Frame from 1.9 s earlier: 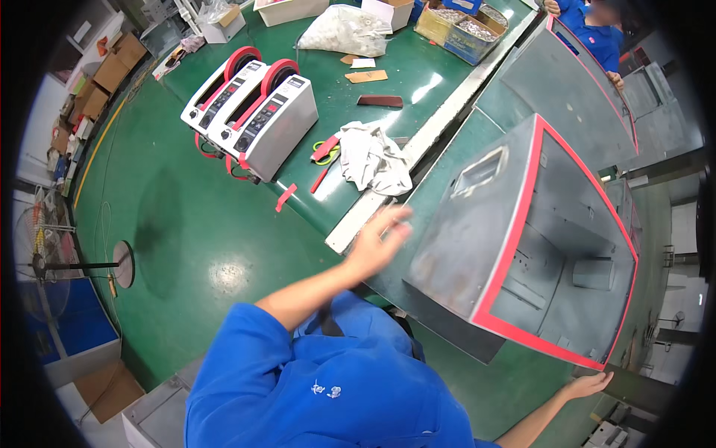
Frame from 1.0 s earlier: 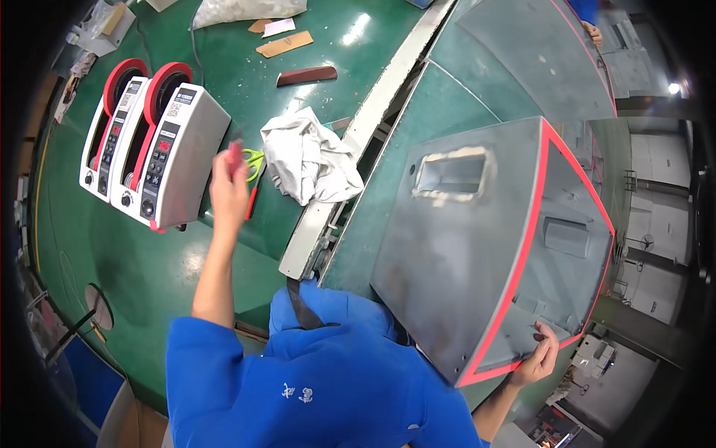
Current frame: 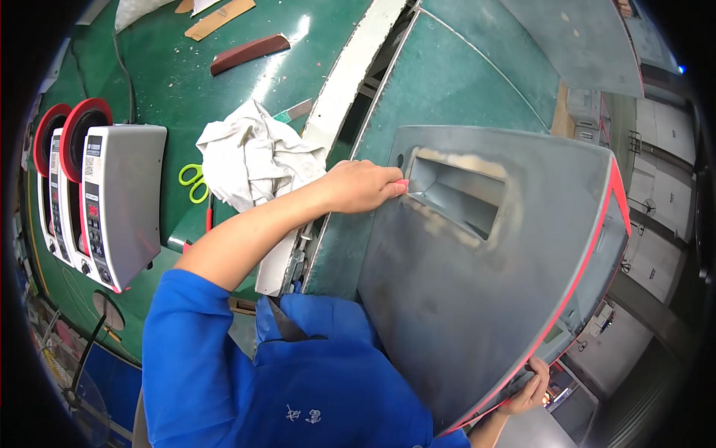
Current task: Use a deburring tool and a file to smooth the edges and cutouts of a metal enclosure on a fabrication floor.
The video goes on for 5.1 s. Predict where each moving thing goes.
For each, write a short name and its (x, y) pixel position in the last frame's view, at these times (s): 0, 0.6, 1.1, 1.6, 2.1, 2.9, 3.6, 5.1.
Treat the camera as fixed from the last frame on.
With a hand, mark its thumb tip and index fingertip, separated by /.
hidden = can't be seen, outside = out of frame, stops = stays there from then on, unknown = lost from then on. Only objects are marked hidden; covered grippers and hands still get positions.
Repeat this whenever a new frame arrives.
grey metal enclosure with red-taped rim: (487, 263) (488, 262) (490, 264) (490, 263) (490, 262) (489, 261) (479, 249) (486, 258)
red-wrapped deburring blade: (404, 185) (405, 177) (401, 184) (401, 182) (401, 184) (311, 98) (202, 104) (202, 104)
red-handled metal file: (209, 213) (209, 213) hidden hidden hidden hidden hidden (372, 191)
crumpled white rag: (257, 157) (257, 157) (257, 157) (257, 157) (257, 157) (257, 157) (268, 163) (262, 124)
left hand: (406, 187)/(391, 185) (401, 181)/(388, 179) (396, 186)/(383, 183) (396, 185)/(386, 183) (399, 185)/(388, 182) (309, 108)/(307, 96) (245, 177)/(216, 147) (355, 199)/(355, 194)

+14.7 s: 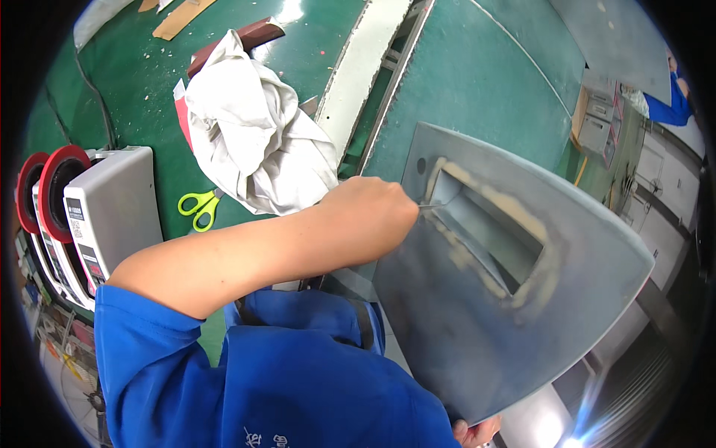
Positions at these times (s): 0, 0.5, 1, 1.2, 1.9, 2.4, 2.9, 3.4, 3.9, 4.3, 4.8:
grey metal enclosure with red-taped rim: hidden hidden (502, 265) (501, 267) (508, 271) (513, 271) (510, 283) (516, 298) (516, 304) stops
red-handled metal file: (423, 206) (401, 208) (421, 205) (374, 216) (372, 230) (394, 285) (384, 312) (409, 295) (413, 310) (404, 310) (402, 296)
left hand: (379, 224)/(389, 214) (364, 223)/(367, 222) (380, 218)/(382, 217) (384, 224)/(395, 217) (383, 244)/(412, 213) (423, 312)/(465, 273) (417, 331)/(412, 329) (436, 317)/(446, 303) (449, 324)/(452, 323) (447, 320)/(449, 321) (441, 315)/(439, 317)

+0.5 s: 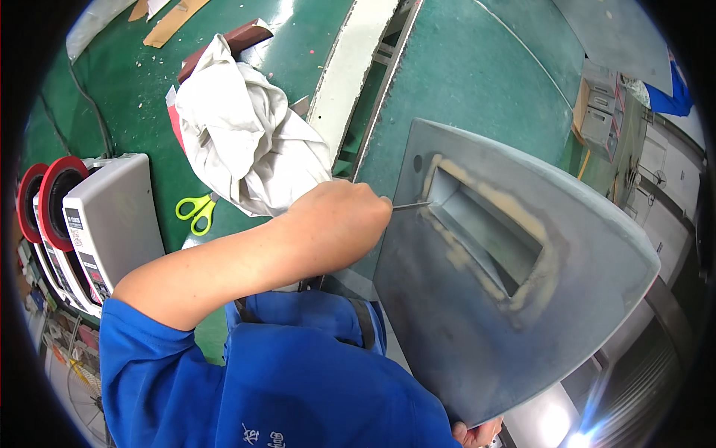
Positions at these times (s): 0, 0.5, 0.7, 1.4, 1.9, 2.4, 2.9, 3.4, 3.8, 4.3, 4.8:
grey metal enclosure with red-taped rim: hidden (502, 263) (501, 266) (508, 269) (512, 270) (509, 282) (516, 297) (515, 304) (517, 307) (517, 307) (520, 300)
red-handled metal file: (396, 207) (416, 204) (369, 216) (367, 230) (387, 287) (377, 314) (403, 297) (407, 312) (397, 312) (395, 298) (400, 295)
left hand: (358, 224)/(361, 222) (375, 218)/(377, 217) (379, 224)/(390, 216) (379, 244)/(408, 212) (417, 314)/(460, 274) (411, 333)/(406, 331) (431, 319)/(441, 304) (444, 326)/(447, 326) (442, 322)/(443, 323) (436, 317)/(433, 320) (440, 317)/(438, 315)

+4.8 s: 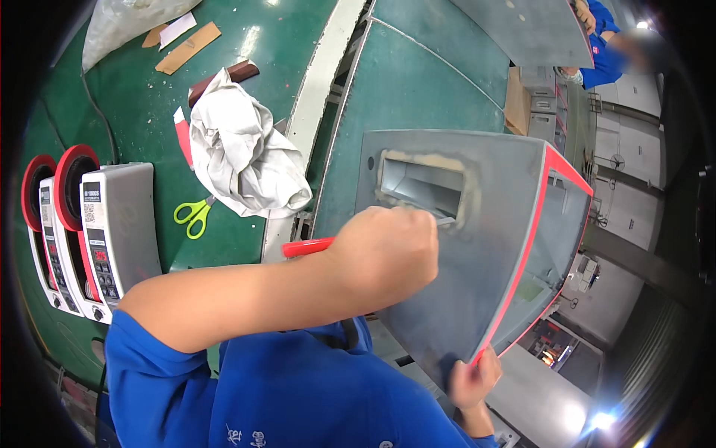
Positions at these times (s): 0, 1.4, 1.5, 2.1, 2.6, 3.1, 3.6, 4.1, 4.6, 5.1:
grey metal enclosure with red-taped rim: (475, 246) (454, 245) (457, 238) (475, 245) (465, 238) (459, 245) (463, 250) (469, 248) (473, 247) (477, 244)
red-handled metal file: (369, 235) (454, 204) (458, 206) (427, 222) (400, 296) (386, 255) (387, 246) (375, 243) (381, 228) (376, 179)
left hand: (404, 250)/(402, 245) (443, 216)/(447, 214) (448, 215)/(451, 220) (410, 237)/(422, 237) (445, 246)/(440, 251) (436, 220)/(430, 235) (443, 217)/(437, 233) (430, 231)/(428, 245) (439, 218)/(440, 221) (441, 182)/(440, 190)
right hand: (456, 361)/(466, 346) (473, 366)/(481, 351) (474, 368)/(482, 349) (482, 387)/(485, 372) (471, 375)/(478, 361) (469, 367)/(479, 348) (461, 363)/(471, 348) stops

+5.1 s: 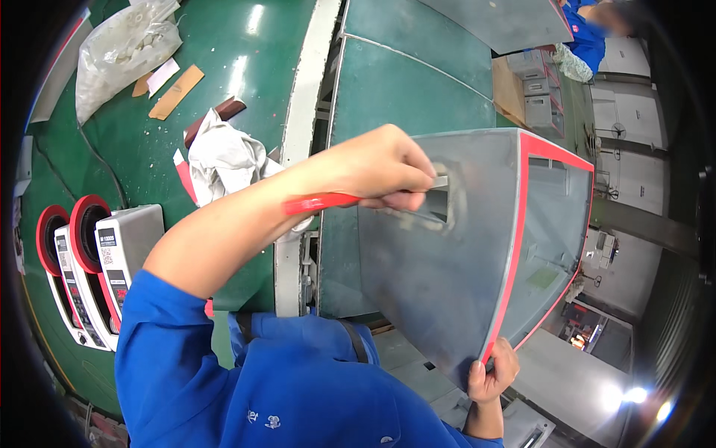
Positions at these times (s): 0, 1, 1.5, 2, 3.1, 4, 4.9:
grey metal enclosure with red-taped rim: (475, 244) (476, 246) (476, 249) (474, 247) (476, 248) (477, 245) (460, 254)
red-handled metal file: (364, 197) (354, 202) (356, 226) (356, 253) (346, 203) (360, 209) (382, 204)
left hand: (424, 191)/(427, 198) (417, 192)/(411, 205) (409, 217)/(401, 232) (409, 239)/(397, 256) (411, 192)/(403, 208) (419, 193)/(426, 186) (384, 218)/(390, 206)

